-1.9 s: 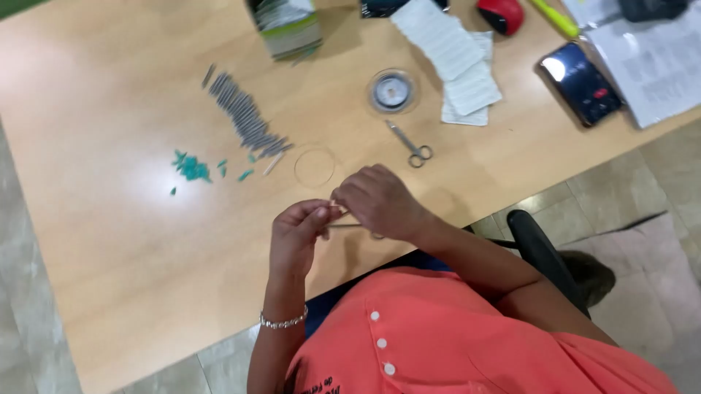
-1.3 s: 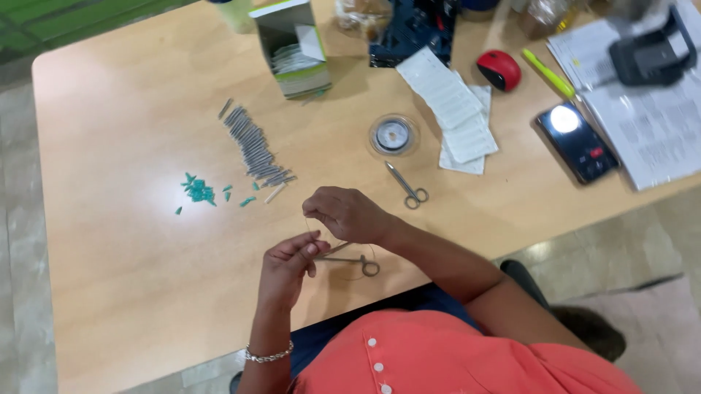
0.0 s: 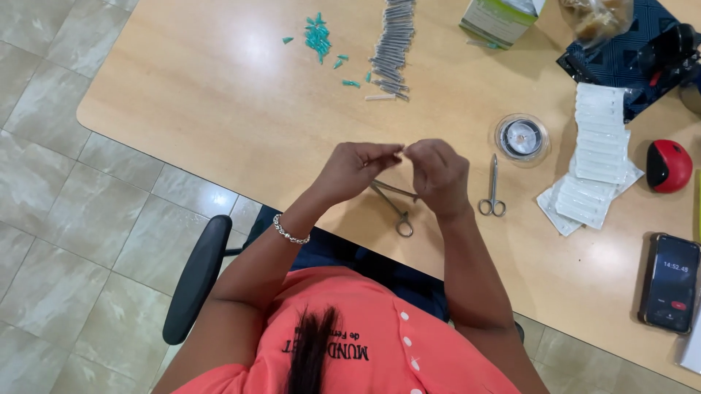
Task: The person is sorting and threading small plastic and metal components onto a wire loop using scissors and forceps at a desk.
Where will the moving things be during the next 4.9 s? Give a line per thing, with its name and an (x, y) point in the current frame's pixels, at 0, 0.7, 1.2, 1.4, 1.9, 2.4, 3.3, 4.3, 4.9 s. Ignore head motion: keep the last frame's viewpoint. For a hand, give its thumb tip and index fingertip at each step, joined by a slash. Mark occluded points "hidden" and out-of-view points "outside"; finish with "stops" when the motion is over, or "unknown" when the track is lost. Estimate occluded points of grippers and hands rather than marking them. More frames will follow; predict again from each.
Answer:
thin dark thread with needle tip: (403, 151) (393, 140) (396, 143) (396, 144) (397, 146) (376, 166) (384, 166) (390, 163) (383, 161)
left hand: (393, 161)/(403, 148) (392, 146)/(395, 125) (390, 148)/(395, 131) (390, 148)/(396, 133) (386, 152)/(395, 142) (377, 183)/(378, 157) (378, 170)/(374, 141) (390, 163)/(377, 137) (382, 160)/(370, 137)
right hand: (410, 150)/(405, 153) (400, 150)/(402, 158) (404, 147)/(401, 150) (403, 149)/(399, 153) (398, 153)/(398, 156) (381, 174)/(375, 159) (388, 160)/(389, 162) (389, 176)/(386, 131) (382, 170)/(377, 150)

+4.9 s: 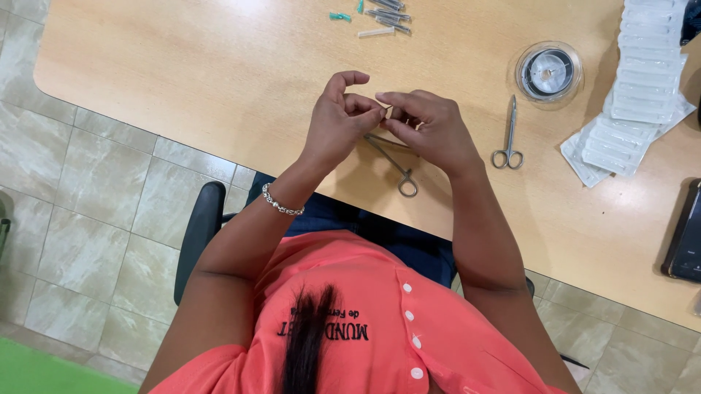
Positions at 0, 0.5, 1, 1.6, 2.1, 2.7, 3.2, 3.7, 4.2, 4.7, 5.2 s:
clear needle cap: (376, 32) (376, 32) (382, 30) (430, 56) (407, 53) (399, 56) (413, 56) (418, 71) (418, 74) (416, 79) (418, 72)
thin dark thread with needle tip: (386, 113) (381, 109) (417, 85) (449, 64) (427, 76) (421, 80) (433, 78) (425, 81) (420, 84) (417, 87) (425, 81)
left hand: (383, 111)/(368, 83) (379, 111)/(368, 82) (375, 46)/(381, 27) (411, 60)/(426, 63) (423, 80)/(424, 75) (417, 80)/(415, 87) (406, 66)/(425, 60) (408, 81)/(428, 74) (408, 87)/(431, 76) (410, 93)/(429, 82) (410, 83)/(427, 74)
right hand: (385, 123)/(378, 99) (388, 111)/(386, 106) (425, 84)/(425, 84) (459, 62)/(457, 62) (438, 71)/(436, 73) (421, 82)/(428, 76) (441, 75)/(441, 79) (434, 81)/(435, 83) (426, 81)/(431, 79) (414, 93)/(422, 82) (424, 86)/(436, 65)

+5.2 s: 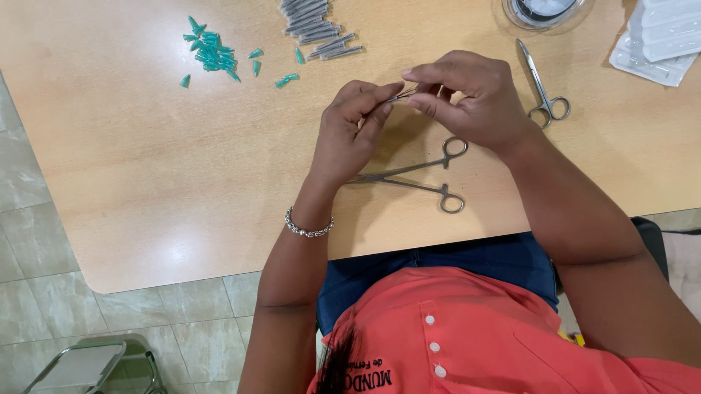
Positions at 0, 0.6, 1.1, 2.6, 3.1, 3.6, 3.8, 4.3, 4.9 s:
clear needle cap: (391, 101) (391, 100) (397, 114) (399, 107) (396, 91) (392, 85) (393, 85) (365, 74) (335, 62)
thin dark thread with needle tip: (403, 95) (403, 97) (404, 115) (403, 106) (400, 89) (393, 84) (394, 83) (367, 73) (338, 61)
clear spool of black thread: (545, 4) (545, 4) (545, 4) (545, 4) (545, 4) (545, 4) (545, 4) (545, 4) outside
left hand: (388, 105)/(400, 85) (392, 103)/(397, 107) (399, 116)/(400, 123) (393, 110)/(408, 103) (386, 97)/(398, 88) (385, 92)/(396, 81) (386, 90)/(396, 80) (353, 70)/(354, 69) (361, 88)/(358, 84)
right hand: (406, 102)/(405, 75) (402, 108)/(404, 86) (405, 127)/(400, 102) (400, 113)/(402, 95) (389, 95)/(398, 70) (392, 81)/(394, 73) (395, 80)/(397, 71) (407, 90)/(406, 87) outside

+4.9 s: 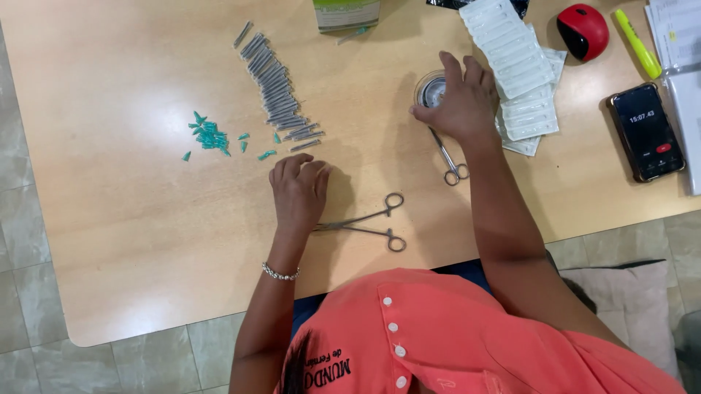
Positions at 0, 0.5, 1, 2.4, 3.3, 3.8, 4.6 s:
clear spool of black thread: (439, 94) (409, 115) (389, 178) (479, 157) (505, 129) (477, 113) (460, 101)
long curling strand of dark thread: hidden hidden hidden (348, 199) (259, 193) (284, 183) (285, 186)
left hand: (326, 168)/(324, 165) (383, 181)/(341, 135) (359, 194)/(369, 183) (246, 224)/(258, 249) (18, 246)/(32, 262) (43, 252)/(58, 250) (422, 147)/(420, 146)
right hand: (413, 110)/(444, 56) (404, 137)/(422, 78) (386, 192)/(412, 140) (480, 155)/(496, 144) (486, 140)/(502, 127) (460, 124)/(476, 116) (444, 114)/(461, 104)

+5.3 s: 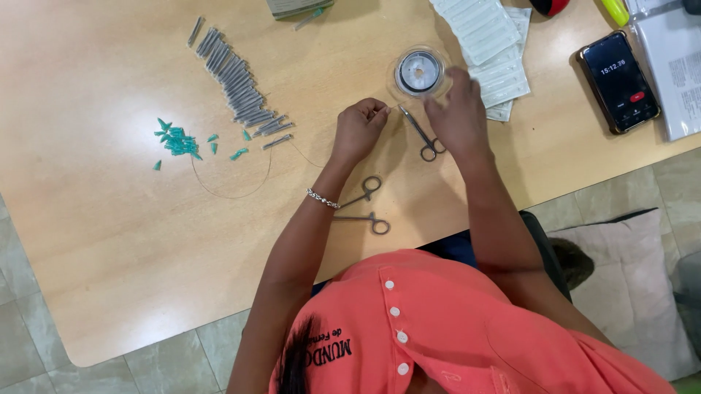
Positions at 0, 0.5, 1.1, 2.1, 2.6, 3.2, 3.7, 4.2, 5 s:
needle with green hub: (314, 14) (314, 14) (314, 14) hidden hidden hidden hidden (309, 155) (314, 163)
clear needle cap: (303, 22) (303, 22) (303, 22) (306, 32) (307, 37) (304, 51) (302, 76) (298, 156) (305, 174)
left hand: (386, 110)/(387, 118) (383, 112)/(386, 114) (385, 115)/(388, 115) (35, 250)/(44, 351) (37, 259)/(102, 286) (106, 313)/(135, 292) (162, 254)/(155, 219) (197, 238)/(152, 234) (317, 170)/(306, 162)
right hand: (424, 98)/(446, 73) (435, 157)/(438, 144) (413, 135)/(416, 144) (325, 32)/(303, 13) (313, 31)/(317, 32) (312, 49)/(314, 49) (312, 73)/(315, 74) (309, 139)/(310, 136) (313, 154)/(310, 153)

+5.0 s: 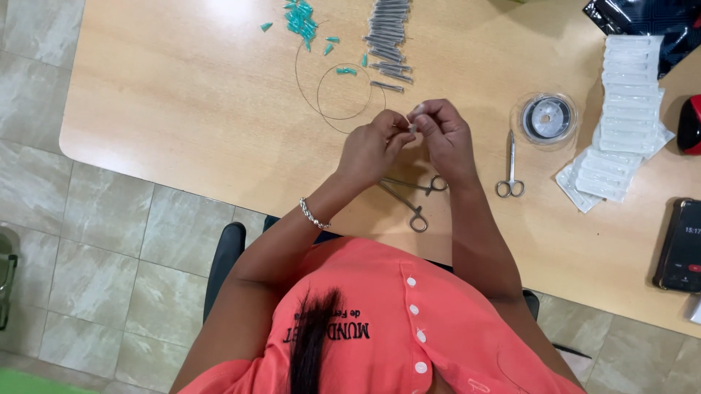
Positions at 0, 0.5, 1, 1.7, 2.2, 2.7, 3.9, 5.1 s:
long curling strand of dark thread: (342, 104) (342, 104) (342, 104) (341, 93) (343, 96) (353, 85) (400, 169) (405, 177)
needle with green hub: (414, 125) (412, 135) (486, 115) (441, 104) (436, 107) (432, 107) (418, 123) (418, 123)
clear needle cap: (412, 128) (403, 137) (404, 132) (406, 108) stops
left hand: (407, 133)/(403, 119) (395, 141)/(392, 139) (392, 140)/(390, 144) (363, 129)/(365, 114) (351, 127)/(348, 107) (359, 94)/(352, 71) (351, 176)/(355, 171) (402, 178)/(403, 173)
right hand: (418, 116)/(415, 113) (416, 123)/(418, 135) (501, 103)/(490, 122) (450, 106)/(455, 106) (443, 110)/(449, 108) (436, 112)/(441, 111) (498, 146)/(504, 140) (429, 191)/(429, 185)

